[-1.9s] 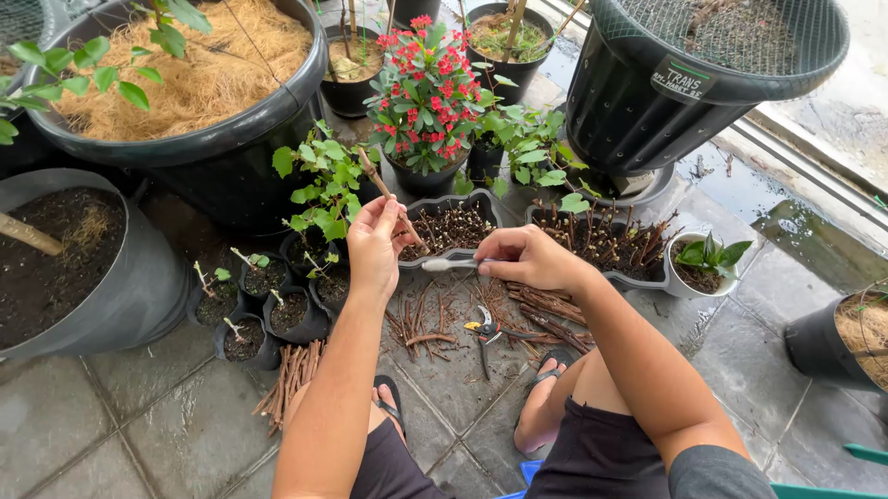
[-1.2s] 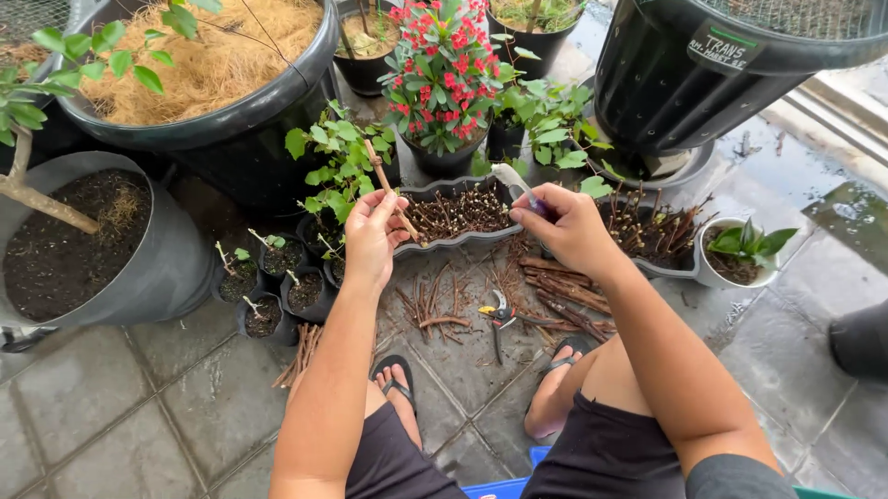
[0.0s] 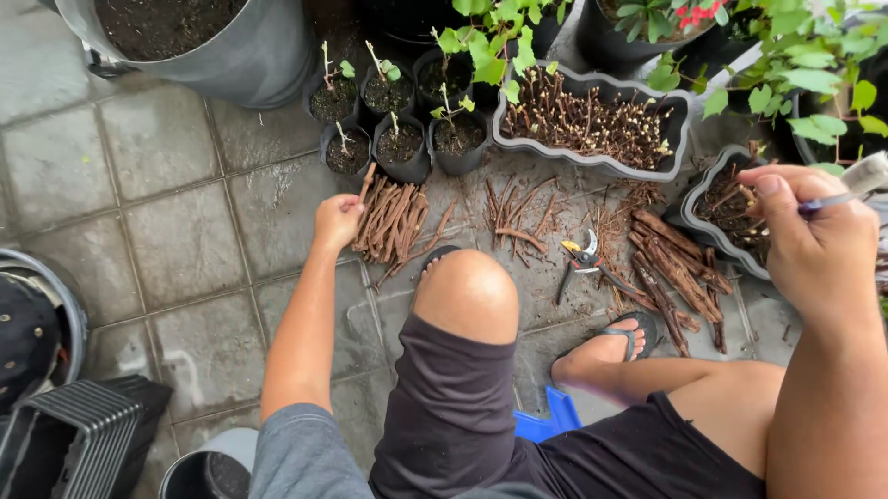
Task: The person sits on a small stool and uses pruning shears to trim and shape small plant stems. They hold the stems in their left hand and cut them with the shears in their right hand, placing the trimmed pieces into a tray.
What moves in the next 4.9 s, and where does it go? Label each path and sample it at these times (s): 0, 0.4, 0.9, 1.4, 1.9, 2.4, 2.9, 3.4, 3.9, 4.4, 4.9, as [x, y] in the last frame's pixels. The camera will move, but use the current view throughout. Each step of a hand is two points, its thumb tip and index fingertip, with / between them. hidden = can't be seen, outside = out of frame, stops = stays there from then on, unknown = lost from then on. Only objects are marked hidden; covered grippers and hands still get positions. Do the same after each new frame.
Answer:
purple and white toothbrush: [821, 202] [773, 220] [748, 237] [761, 248] [745, 244] [727, 236] [720, 198] [749, 155] [750, 160] [753, 162] [725, 164]
bent dark brown stem cutting: hidden hidden hidden hidden hidden hidden [516, 184] [564, 78] [634, 89] [681, 92] [686, 111]
left hand: [363, 204]/[362, 201] [365, 211]/[369, 208] [409, 180]/[410, 169] [512, 146]/[513, 130] [496, 217]/[493, 217] [514, 217]/[508, 214] [529, 188]/[521, 187] [579, 92]/[565, 93] [644, 106]/[630, 99] [677, 113]/[680, 102] [675, 147]/[683, 131]
right hand: [771, 175]/[745, 180] [730, 193]/[713, 203] [708, 227]/[733, 247] [744, 246]/[728, 239] [729, 238]/[713, 222] [708, 230]/[694, 210] [707, 199]/[691, 189] [706, 171]/[706, 155] [690, 175]/[693, 163] [692, 184]/[703, 180] [666, 187]/[685, 170]

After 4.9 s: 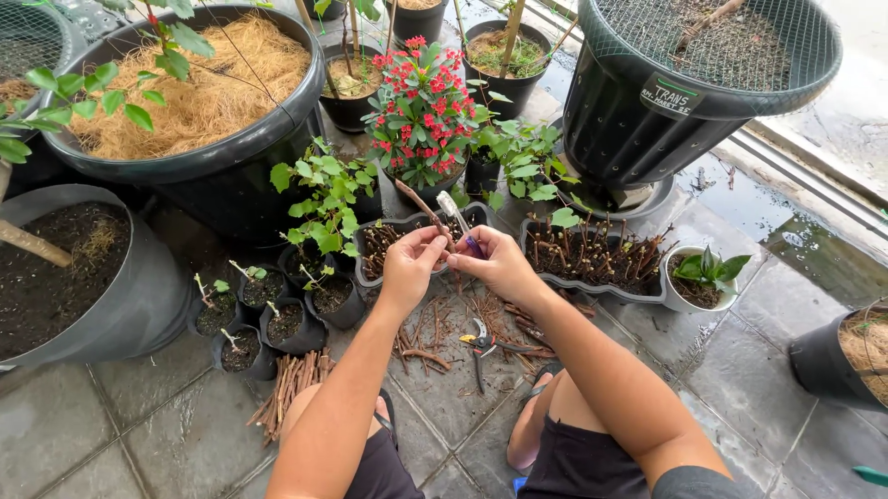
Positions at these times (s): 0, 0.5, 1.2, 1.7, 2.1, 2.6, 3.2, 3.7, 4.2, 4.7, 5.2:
purple and white toothbrush: [468, 236] [460, 243] [473, 221] [431, 248] [418, 240] [433, 253] [389, 230] [393, 232] [401, 247] [393, 272] [383, 274]
bent dark brown stem cutting: [434, 219] [422, 224] [420, 222] [440, 233] [443, 262] [468, 250] [416, 223] [420, 228] [431, 245] [408, 234] [394, 229]
pruning shears: [481, 345] [481, 345] [481, 345] [481, 345] [481, 345] [481, 345] [481, 345] [481, 345] [486, 332] [486, 350] [471, 327]
left hand: [444, 239]/[446, 229] [411, 216]/[417, 208] [422, 222]/[429, 216] [437, 231]/[446, 229] [426, 237]/[443, 224] [466, 263]/[465, 251] [417, 229]/[417, 215] [415, 234]/[421, 226] [426, 252]/[431, 243] [407, 243]/[407, 235] [392, 232]/[395, 228]
right hand: [446, 261]/[453, 248] [445, 270]/[452, 256] [473, 232]/[466, 227] [458, 255]/[457, 244] [465, 243]/[463, 244] [486, 221]/[485, 227] [476, 226]/[477, 223] [471, 308]/[478, 304] [495, 347]/[506, 322] [479, 368]/[502, 342] [457, 338]/[461, 338]

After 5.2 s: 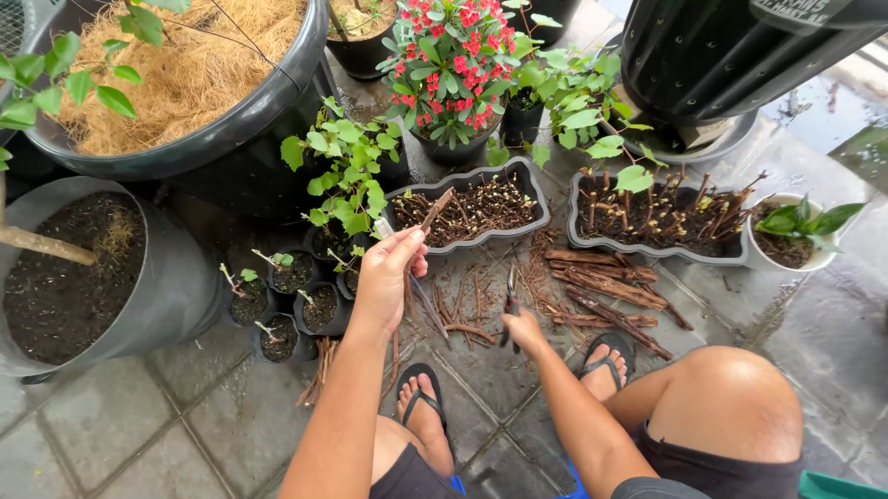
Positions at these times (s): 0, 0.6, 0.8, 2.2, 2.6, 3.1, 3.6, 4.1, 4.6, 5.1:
purple and white toothbrush: [415, 283] [411, 245] [419, 249] [438, 253] [438, 253] [440, 255] [460, 269] [449, 273] [474, 259] [477, 272]
bent dark brown stem cutting: [423, 227] [435, 244] [443, 250] [457, 259] [459, 260] [459, 260] [475, 277] [469, 252] [498, 237] [507, 241]
pruning shears: [512, 305] [486, 275] [488, 283] [499, 294] [498, 294] [497, 294] [509, 302] [532, 294] [561, 191] [613, 169]
left hand: [421, 234]/[424, 225] [438, 247]/[443, 243] [443, 253]/[447, 247] [456, 262]/[459, 259] [456, 263]/[458, 261] [458, 264]/[459, 262] [478, 279]/[480, 279] [471, 254]/[475, 249] [498, 240]/[501, 233] [512, 261]/[507, 252]
right hand: [498, 318]/[501, 315] [473, 299]/[474, 295] [474, 309]/[475, 307] [487, 317]/[485, 314] [485, 317]/[484, 315] [485, 317]/[484, 315] [496, 319]/[497, 328] [510, 303]/[512, 303] [512, 221]/[529, 204] [547, 203]/[563, 184]

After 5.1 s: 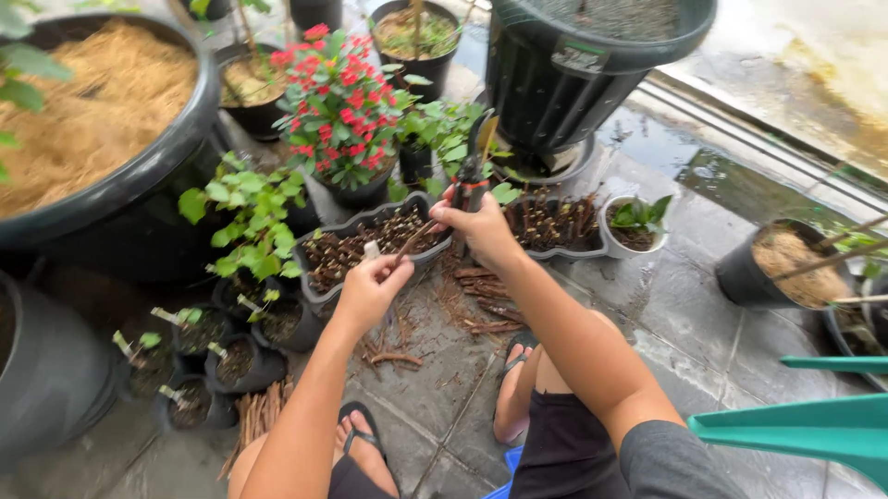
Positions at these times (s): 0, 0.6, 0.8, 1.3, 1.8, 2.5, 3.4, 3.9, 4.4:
purple and white toothbrush: [384, 284] [387, 280] [387, 280] [379, 280] [366, 292] [381, 259] [437, 351] [426, 349] [426, 349]
bent dark brown stem cutting: [405, 251] [365, 228] [356, 223] [340, 224] [337, 221] [315, 229] [310, 218] [318, 219] [305, 213]
pruning shears: [472, 176] [435, 206] [411, 231] [403, 242] [423, 229] [402, 245] [443, 330] [444, 313] [398, 233]
left hand: [413, 268]/[409, 263] [372, 246]/[396, 257] [367, 243]/[395, 252] [352, 240]/[380, 242] [347, 238]/[375, 249] [329, 240]/[352, 236] [325, 236]/[335, 222] [331, 246]/[334, 220] [320, 242]/[328, 217]
right hand: [430, 212]/[441, 196] [418, 248]/[425, 237] [394, 274]/[402, 262] [384, 283]/[392, 274] [403, 237]/[416, 253] [386, 277]/[396, 262] [431, 347]/[455, 339] [435, 302]/[441, 318] [399, 207]/[396, 235]

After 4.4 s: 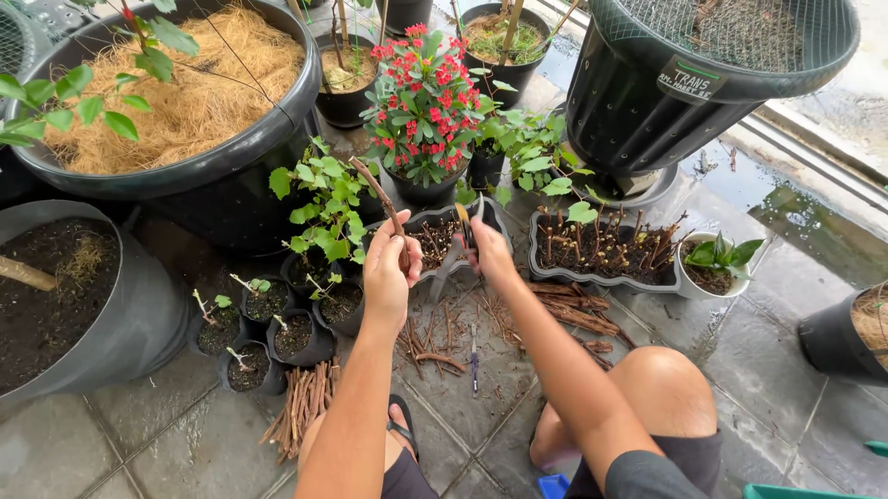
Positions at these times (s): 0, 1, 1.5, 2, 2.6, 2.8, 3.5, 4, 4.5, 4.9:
bent dark brown stem cutting: [390, 209] [425, 206] [423, 206] [431, 210] [428, 212] [426, 210] [426, 215] [433, 212] [436, 214] [432, 222]
pruning shears: [469, 240] [461, 251] [459, 250] [458, 245] [457, 257] [456, 257] [460, 255] [465, 246] [463, 245] [462, 260]
left hand: [399, 239]/[409, 217] [428, 241]/[433, 220] [427, 240]/[437, 225] [434, 237]/[445, 268] [424, 251]/[438, 231] [425, 252]/[442, 237] [427, 250]/[443, 234] [437, 239]/[444, 238] [440, 238]/[446, 262] [428, 250]/[446, 234]
right hand: [475, 215]/[466, 242] [470, 239]/[468, 251] [471, 240]/[469, 248] [472, 236]/[472, 242] [466, 245]/[464, 255] [467, 244]/[467, 254] [470, 243]/[471, 252] [476, 236]/[475, 244] [476, 234]/[474, 242] [472, 246]/[470, 256]

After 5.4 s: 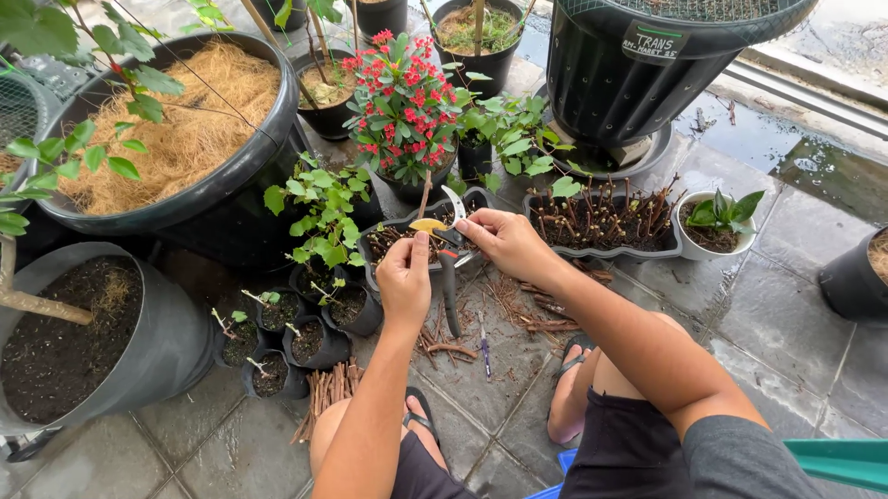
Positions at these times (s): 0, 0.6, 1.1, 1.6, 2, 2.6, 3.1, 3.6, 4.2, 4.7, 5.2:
left hand: [420, 235]/[431, 253] [418, 233]/[430, 253] [415, 235]/[429, 253] [414, 243]/[423, 231] [418, 244]/[436, 253] [423, 237]/[436, 246] [422, 236]/[426, 277] [411, 248]/[431, 254] stops

